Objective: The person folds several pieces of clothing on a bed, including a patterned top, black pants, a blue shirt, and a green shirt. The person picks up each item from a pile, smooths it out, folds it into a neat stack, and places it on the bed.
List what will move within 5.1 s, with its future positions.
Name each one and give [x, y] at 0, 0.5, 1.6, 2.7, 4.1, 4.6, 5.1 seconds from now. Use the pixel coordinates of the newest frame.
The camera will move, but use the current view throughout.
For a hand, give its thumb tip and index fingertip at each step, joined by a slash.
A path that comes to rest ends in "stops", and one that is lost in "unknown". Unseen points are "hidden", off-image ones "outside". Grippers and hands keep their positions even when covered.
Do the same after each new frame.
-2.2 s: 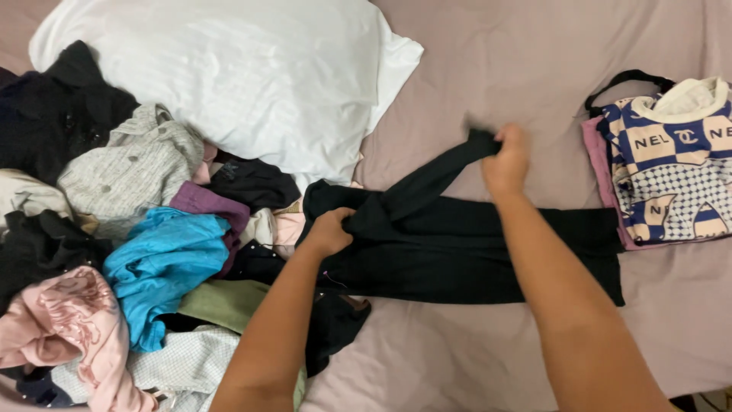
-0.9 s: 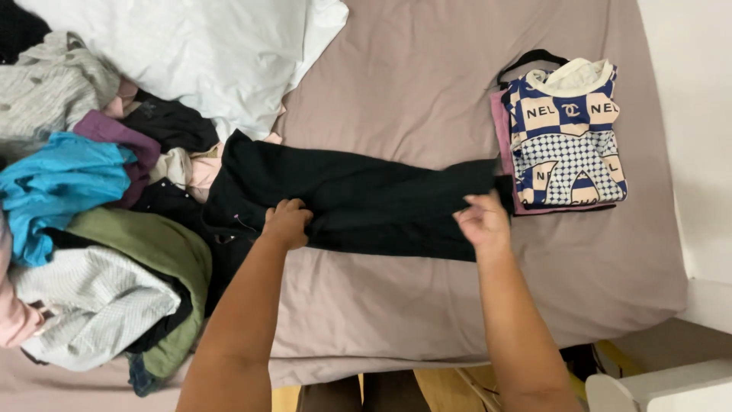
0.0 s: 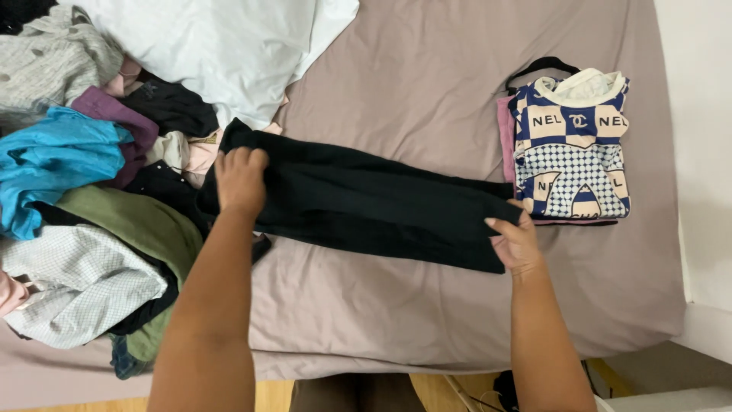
black long-sleeved top: [366, 204] [357, 204] [304, 190] [288, 186] [547, 150] [541, 152] [559, 152]
left hand: [257, 170]/[262, 159] [339, 213]/[350, 181] [208, 154]/[239, 157] [262, 192]/[258, 182] [534, 147]/[509, 122] [516, 168]/[527, 119] [476, 195]/[482, 152]
right hand: [488, 223]/[500, 204] [500, 211]/[514, 215] [218, 183]/[251, 149] [296, 178]/[310, 164] [571, 216]/[561, 201] [565, 221]/[554, 212] [539, 219]/[536, 204]

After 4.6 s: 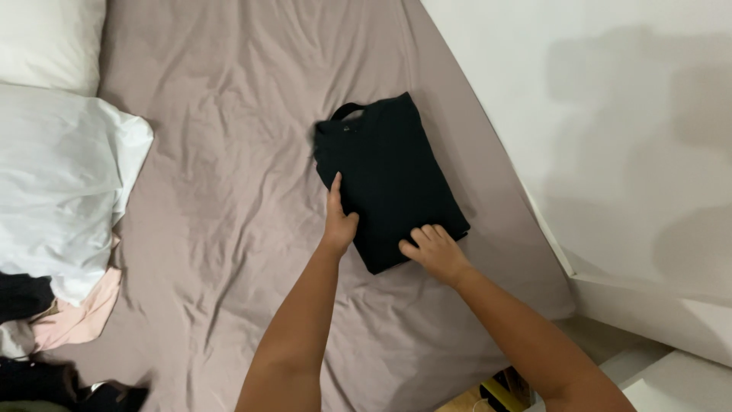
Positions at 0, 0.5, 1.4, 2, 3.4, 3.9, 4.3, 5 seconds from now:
black long-sleeved top: [389, 181] [401, 192] stops
bright blue T-shirt: outside outside outside outside outside [29, 351] [182, 322] [336, 191]
left hand: [353, 218]/[341, 170] [324, 260]/[310, 218] outside outside outside outside outside outside
right hand: [418, 250]/[404, 245] [379, 268]/[366, 258] outside outside outside outside [212, 345]/[230, 334] [677, 107]/[625, 89]

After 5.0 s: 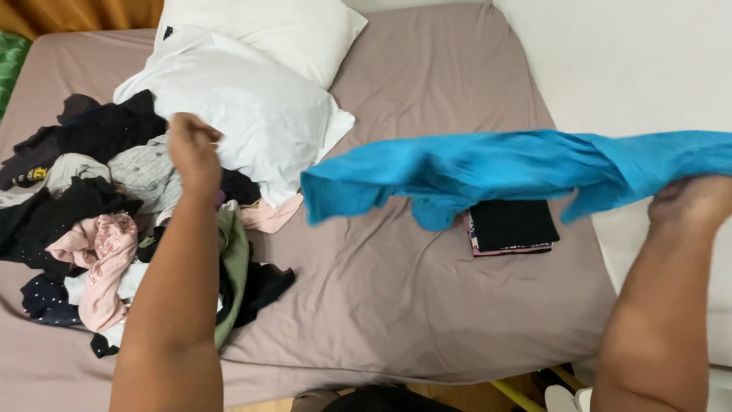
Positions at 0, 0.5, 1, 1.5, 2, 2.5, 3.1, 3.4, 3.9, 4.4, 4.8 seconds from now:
bright blue T-shirt: [492, 169] [453, 192] [424, 181] [347, 199] [387, 204] [380, 145] [343, 199] [338, 176] [331, 184] [350, 223] [362, 149]
left hand: [208, 136]/[217, 134] [392, 236]/[400, 200] [313, 178]/[316, 169] [233, 161]/[217, 134] [253, 205]/[258, 196] [259, 200]/[274, 192] [257, 215]/[261, 213] [227, 173]/[239, 169] [205, 203]/[215, 202] [240, 274]/[237, 255] [226, 125]/[217, 113]
right hand: [730, 146]/[701, 131] [487, 149]/[473, 155] [541, 127]/[532, 125] [511, 167]/[511, 159] [589, 138]/[572, 140] outside [289, 263]/[293, 223] [365, 230]/[368, 218] [467, 213]/[471, 212] [460, 279]/[452, 270] [521, 119]/[519, 107]

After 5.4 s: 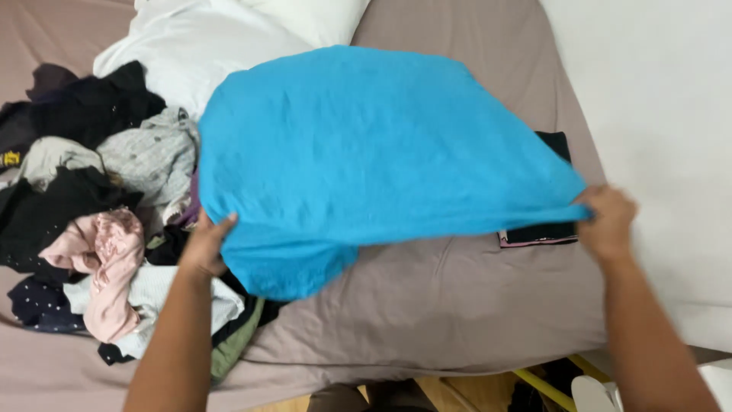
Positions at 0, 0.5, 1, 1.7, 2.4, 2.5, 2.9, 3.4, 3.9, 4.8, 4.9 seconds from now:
bright blue T-shirt: [377, 154] [383, 186] [374, 193] [383, 168] [382, 162] [381, 161] [383, 161] [380, 177] [371, 181] [379, 186] [379, 184]
left hand: [236, 215]/[219, 190] [274, 299]/[263, 292] [252, 308]/[246, 311] [250, 219]/[256, 223] [271, 202]/[265, 184] [263, 215]/[259, 198] [246, 228]/[236, 219] [224, 244]/[214, 241] [259, 241]/[263, 230] [277, 239]/[270, 236] [276, 251]/[274, 243]
right hand: [586, 211]/[577, 205] [519, 267]/[508, 260] [512, 283]/[496, 283] [515, 198]/[517, 197] [507, 189]/[525, 194] [491, 203]/[520, 200] [500, 215]/[508, 209] [508, 225]/[526, 223] [444, 231]/[448, 227] [355, 238]/[357, 233] [354, 244]/[359, 237]

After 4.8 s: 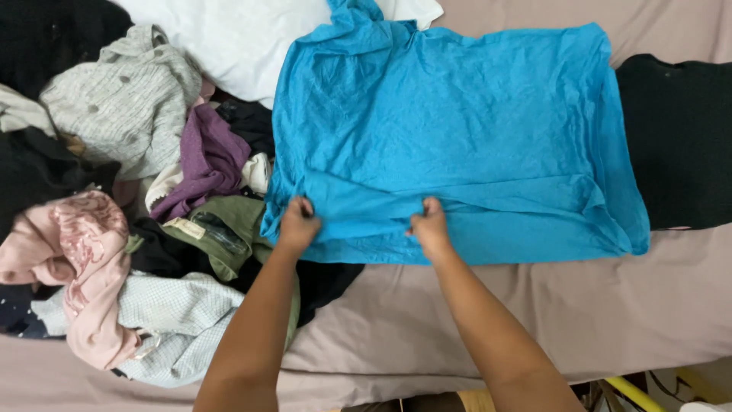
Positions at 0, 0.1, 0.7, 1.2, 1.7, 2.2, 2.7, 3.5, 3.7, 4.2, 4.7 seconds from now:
bright blue T-shirt: [448, 149] [448, 146] [443, 144] [443, 144] [436, 137] [436, 151] [448, 176] [436, 199] [441, 202] [448, 205] [441, 208]
left hand: [316, 216]/[308, 212] [316, 231]/[314, 222] [337, 159]/[339, 149] [362, 66]/[337, 41] [364, 32]/[305, 1] [328, 59]/[324, 43] [287, 166]/[289, 138] [299, 227]/[290, 237] [315, 240]/[301, 232] [373, 200]/[373, 180] [454, 229]/[460, 199]
right hand: [412, 214]/[414, 207] [410, 221]/[415, 212] [477, 161]/[477, 156] [520, 75]/[518, 73] [509, 64]/[516, 30] [531, 87]/[547, 67] [606, 130]/[611, 131] [586, 221]/[590, 213] [571, 224]/[573, 215] [554, 182]/[565, 151] [625, 183]/[628, 164]

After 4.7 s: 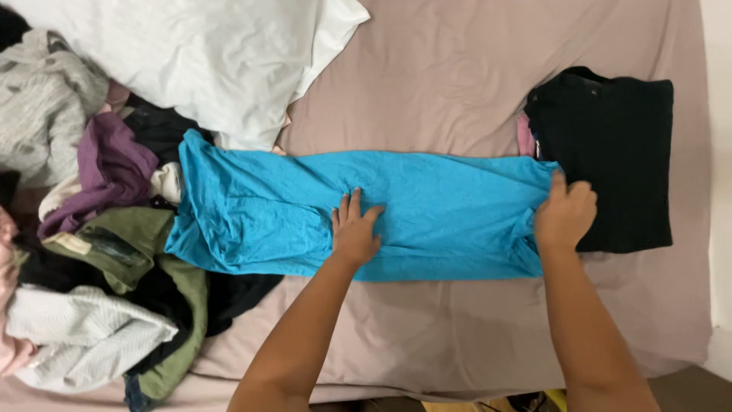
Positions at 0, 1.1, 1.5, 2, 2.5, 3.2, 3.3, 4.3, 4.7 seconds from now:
bright blue T-shirt: [366, 215] [381, 211] [387, 207] [377, 209] [369, 213] [367, 204] [366, 202] [351, 211] [337, 209]
left hand: [374, 238]/[380, 208] [253, 244]/[245, 229] [253, 253]/[248, 241] [219, 237]/[246, 214] [267, 230]/[271, 204] [443, 238]/[456, 225] [444, 241]/[460, 228] [411, 202]/[420, 201] [400, 226]/[382, 204]
right hand: [549, 196]/[552, 177] [327, 223]/[329, 216] [341, 238]/[338, 220] [338, 198]/[350, 206] [449, 200]/[473, 198] [542, 219]/[559, 219] [535, 218]/[559, 223] [446, 222]/[457, 204] [433, 222]/[442, 213]

